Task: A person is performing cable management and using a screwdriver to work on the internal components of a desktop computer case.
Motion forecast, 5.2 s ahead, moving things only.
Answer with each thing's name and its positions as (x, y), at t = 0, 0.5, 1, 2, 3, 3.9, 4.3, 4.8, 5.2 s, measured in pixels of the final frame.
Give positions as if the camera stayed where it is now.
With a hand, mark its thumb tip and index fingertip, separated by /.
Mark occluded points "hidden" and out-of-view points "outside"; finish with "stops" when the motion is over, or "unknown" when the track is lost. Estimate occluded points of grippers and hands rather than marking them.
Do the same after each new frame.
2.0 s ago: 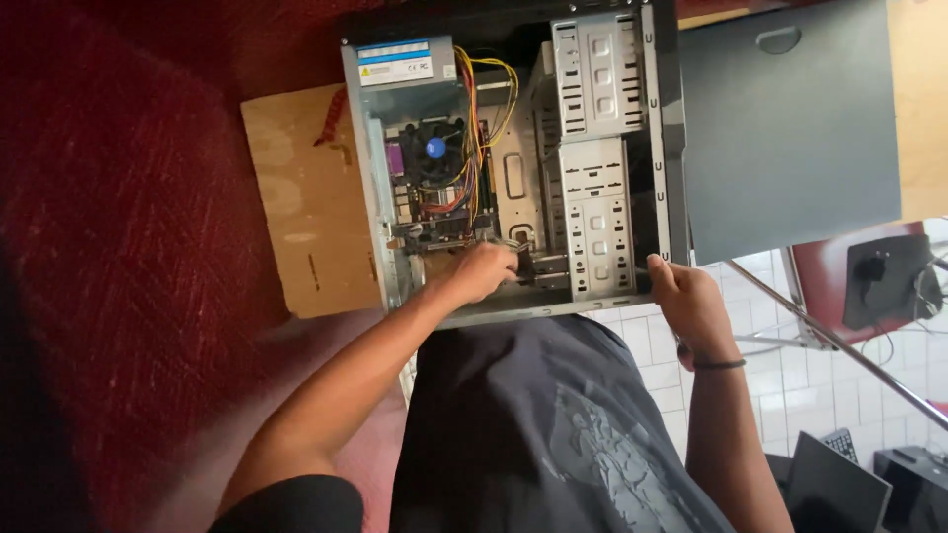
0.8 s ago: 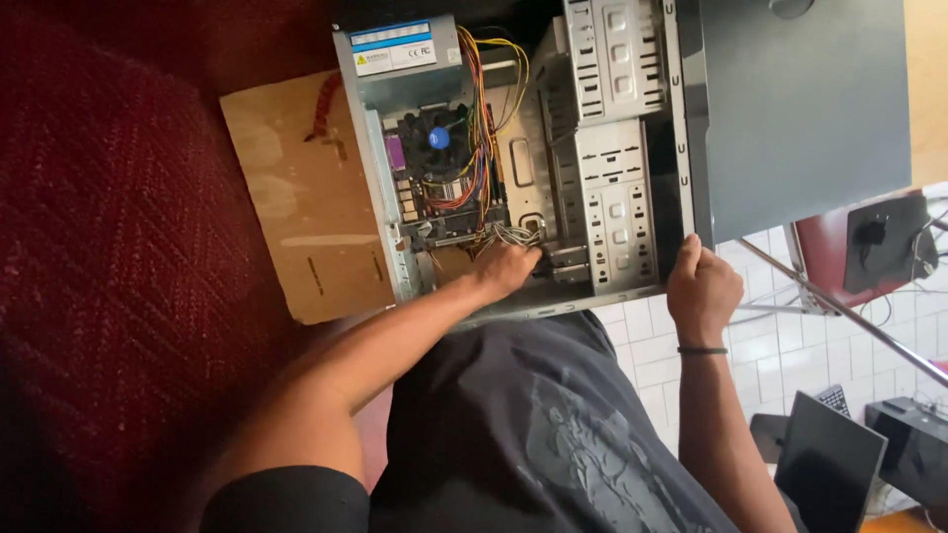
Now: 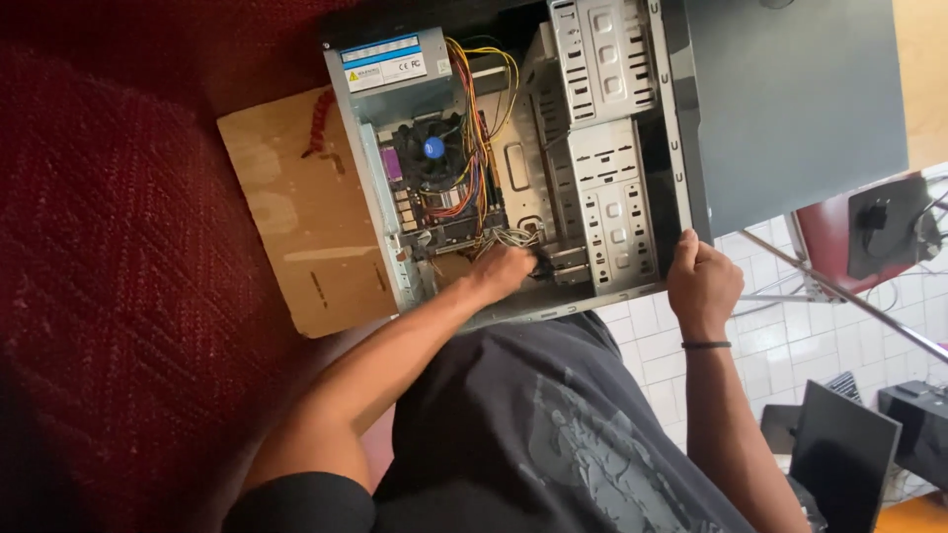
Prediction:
red and black screwdriver: hidden hidden (681, 334) hidden (615, 236) (632, 257) (638, 266) (641, 263) (634, 243)
red spiral-wrapped SATA cable: hidden hidden (505, 277) (517, 258) hidden (507, 274) (511, 279) (513, 273) (514, 236)
bundle of thin multicolored wires: (510, 237) (510, 237) (510, 237) hidden (485, 251) (507, 244) (508, 258) (507, 262) (504, 255)
left hand: (520, 276)/(517, 280) (523, 268)/(517, 274) (489, 304)/(467, 295) (518, 266)/(519, 254) (493, 297)/(497, 293) (507, 253)/(502, 246) (495, 238)/(501, 244) (497, 256)/(493, 255) (494, 268)/(489, 257)
right hand: (690, 234)/(680, 272) (691, 230)/(677, 271) (693, 234)/(681, 271) (531, 267)/(525, 252) (503, 275)/(517, 264) (526, 237)/(523, 241) (520, 241)/(525, 243) (521, 244)/(526, 243) (516, 217)/(517, 215)

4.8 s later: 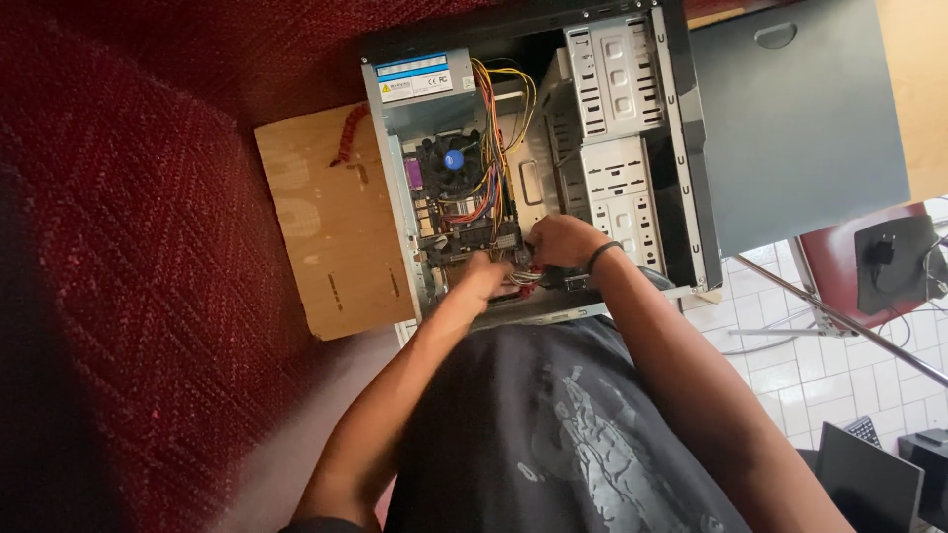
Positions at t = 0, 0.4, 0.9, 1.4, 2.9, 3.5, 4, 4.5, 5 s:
red and black screwdriver: (653, 278) (647, 259) (640, 235) (632, 225) (628, 220) (630, 234) (630, 237) stops
red spiral-wrapped SATA cable: (529, 286) (531, 247) (543, 257) (541, 262) hidden hidden hidden hidden hidden
left hand: (514, 268)/(510, 268) (513, 273)/(507, 264) (525, 292)/(524, 272) (521, 284)/(519, 268) (534, 287)/(526, 272) stops
right hand: (537, 257)/(542, 256) (534, 228)/(534, 228) (539, 234)/(541, 233) (531, 230)/(535, 232) (521, 230)/(526, 238) (523, 240)/(529, 248) (525, 241)/(531, 245) stops

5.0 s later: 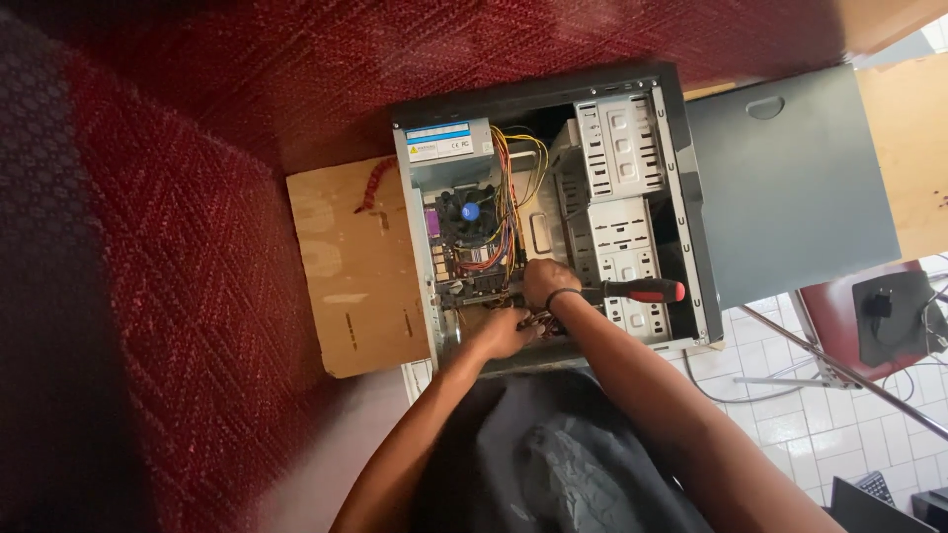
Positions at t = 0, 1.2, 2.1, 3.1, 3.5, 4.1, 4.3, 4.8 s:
red and black screwdriver: (635, 290) (637, 291) (634, 297) (650, 328) (643, 321) (637, 317) (640, 310) (634, 309)
left hand: (544, 327)/(529, 313) (543, 328)/(535, 330) (540, 326)/(534, 318) (543, 324)/(531, 309) (542, 322)/(532, 307) (588, 437)/(540, 462) (519, 402)/(495, 433) (401, 285)/(408, 300)

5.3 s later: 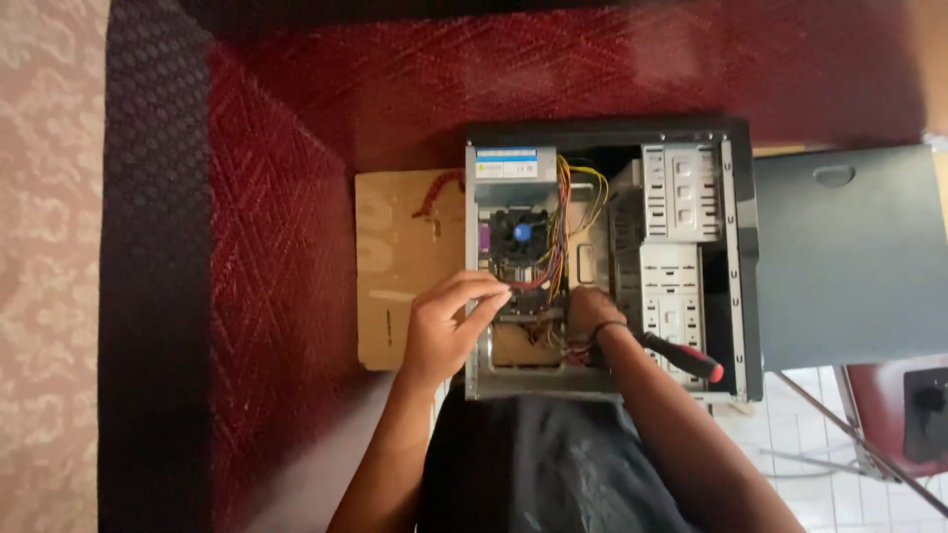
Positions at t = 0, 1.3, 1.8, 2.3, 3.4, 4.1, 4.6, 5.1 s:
red and black screwdriver: (675, 354) (686, 379) (684, 382) (697, 391) (695, 385) (695, 384) (688, 379) (678, 378)
left hand: (499, 296)/(505, 287) (429, 328)/(430, 324) (426, 326)/(426, 321) stops
right hand: (573, 307)/(577, 313) (580, 314)/(583, 320) (591, 321)/(597, 326) (592, 324)/(595, 328) (583, 323)/(586, 331) (582, 322)/(585, 329) (573, 324)/(579, 328) (568, 321)/(572, 326)

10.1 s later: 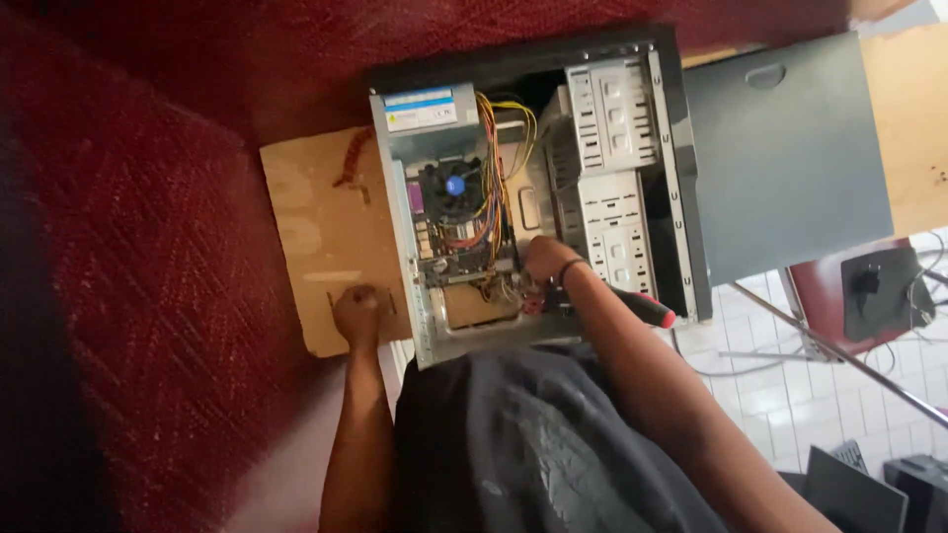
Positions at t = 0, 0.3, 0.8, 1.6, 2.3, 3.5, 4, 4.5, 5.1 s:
red and black screwdriver: (640, 305) (644, 309) (643, 311) (632, 296) hidden (655, 360) (568, 314) (499, 291) (594, 200)
red spiral-wrapped SATA cable: (353, 154) (353, 154) (353, 154) (353, 154) (360, 148) (544, 233) (551, 293) (556, 307) (588, 240)
left hand: (369, 293)/(370, 288) (372, 288)/(369, 289) (373, 289)/(372, 289) (368, 286)/(369, 283) (362, 178)/(351, 173) (496, 250)/(511, 238) (555, 270)/(564, 285) (544, 402)/(536, 401) (536, 314)/(514, 321)
right hand: (539, 266)/(545, 270) (544, 267)/(554, 269) (525, 262)/(539, 262) (521, 262)/(529, 270) (589, 270)/(595, 275) (630, 285)/(635, 295) (559, 318)/(561, 282) (584, 227)/(587, 241) (667, 172)/(653, 176)

